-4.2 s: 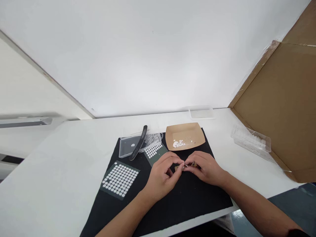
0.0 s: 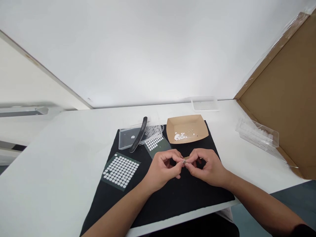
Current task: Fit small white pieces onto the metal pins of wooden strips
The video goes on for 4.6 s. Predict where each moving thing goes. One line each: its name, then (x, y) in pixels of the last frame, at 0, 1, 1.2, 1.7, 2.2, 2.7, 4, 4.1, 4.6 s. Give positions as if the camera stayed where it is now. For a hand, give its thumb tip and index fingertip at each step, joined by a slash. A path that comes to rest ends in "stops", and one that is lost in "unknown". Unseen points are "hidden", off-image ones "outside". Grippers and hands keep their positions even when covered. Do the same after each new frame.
left hand: (186, 163)/(185, 166) (186, 161)/(187, 164) (186, 160)/(187, 162) (186, 159)/(187, 164) (183, 153)/(182, 158) (180, 152)/(180, 156) stops
right hand: (186, 166)/(187, 167) (188, 160)/(186, 160) (189, 160)/(186, 159) (190, 159)/(187, 159) (190, 160)/(186, 160) (186, 160)/(183, 160) stops

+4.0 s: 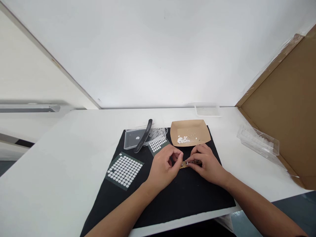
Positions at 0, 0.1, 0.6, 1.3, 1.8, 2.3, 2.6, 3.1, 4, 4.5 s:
left hand: (181, 154)/(182, 158) (181, 154)/(182, 158) (181, 154)/(182, 159) (179, 153)/(181, 157) (178, 151)/(179, 154) (174, 141)/(175, 142) (178, 127)/(180, 129) (159, 135)/(164, 133) (153, 146)/(148, 148) (159, 150)/(157, 149)
right hand: (188, 164)/(186, 163) (187, 164)/(185, 163) (188, 164)/(187, 163) (187, 165)/(188, 164) (187, 167)/(188, 165) (191, 168)/(189, 161) stops

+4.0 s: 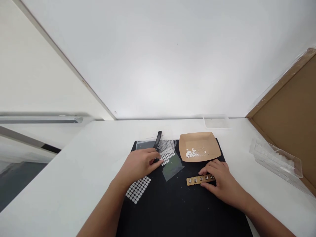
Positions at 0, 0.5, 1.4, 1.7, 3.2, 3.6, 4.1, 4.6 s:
left hand: (163, 159)/(158, 161) (168, 164)/(167, 162) (168, 160)/(166, 163) (174, 162)/(174, 163) (191, 185)/(191, 181) (191, 185)/(190, 181) (190, 184)/(190, 181) (163, 153)/(164, 152)
right hand: (203, 184)/(201, 177) (203, 183)/(200, 177) (201, 185)/(197, 175) (199, 183)/(195, 181) (199, 179)/(194, 171) (198, 180)/(194, 172) (198, 180)/(194, 172) (200, 184)/(195, 173)

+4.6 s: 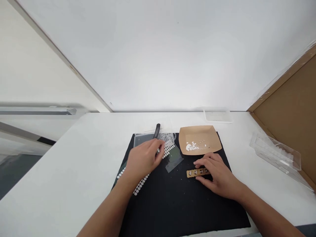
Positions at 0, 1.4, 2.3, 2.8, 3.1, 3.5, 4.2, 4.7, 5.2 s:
wooden strip with metal pins: (199, 172) (200, 175) (201, 177) (200, 177) (201, 179) (203, 177) (212, 177) stops
small translucent nail tip: hidden hidden hidden hidden (189, 155) (194, 166) (200, 176) (200, 176) (201, 174)
left hand: (162, 146)/(163, 145) (162, 139)/(160, 141) (167, 140)/(168, 140) (176, 146)/(178, 143) (189, 157)/(188, 153) (196, 164)/(192, 165) (203, 173)/(199, 175) (202, 174)/(200, 175) (200, 175)/(202, 174)
right hand: (199, 176)/(195, 166) (202, 172)/(197, 166) (202, 179)/(198, 173) (202, 174)/(201, 176) (203, 173)/(200, 174) (195, 174)/(197, 166) (198, 177)/(202, 175) (202, 178)/(202, 177) (203, 178)/(202, 173)

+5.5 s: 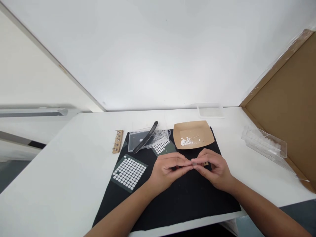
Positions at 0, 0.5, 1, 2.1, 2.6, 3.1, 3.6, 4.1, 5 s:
small translucent nail tip: (193, 165) (194, 165) (193, 165) (195, 165) (195, 170) (194, 173) (193, 170) (192, 169) (193, 168)
right hand: (196, 167)/(192, 162) (196, 166)/(191, 165) (196, 165)/(191, 166) (197, 165)/(194, 163) (197, 172)/(195, 169) (196, 176)/(192, 166) (194, 178)/(192, 168) (193, 173)/(189, 167) (194, 173)/(192, 166)

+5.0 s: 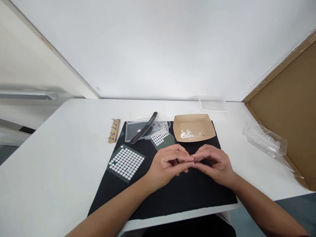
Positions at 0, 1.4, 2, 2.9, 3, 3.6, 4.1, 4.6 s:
left hand: (193, 166)/(193, 162) (192, 163)/(192, 163) (192, 161)/(191, 159) (194, 161)/(192, 159) (195, 162)/(192, 159) (196, 166)/(194, 163) (196, 165)/(193, 163) (189, 155)/(186, 152)
right hand: (194, 166)/(193, 159) (194, 163)/(193, 160) (193, 163)/(192, 159) (194, 165)/(191, 156) (194, 165)/(192, 155) (194, 169)/(194, 158) (194, 170)/(194, 158) (197, 159)/(195, 156)

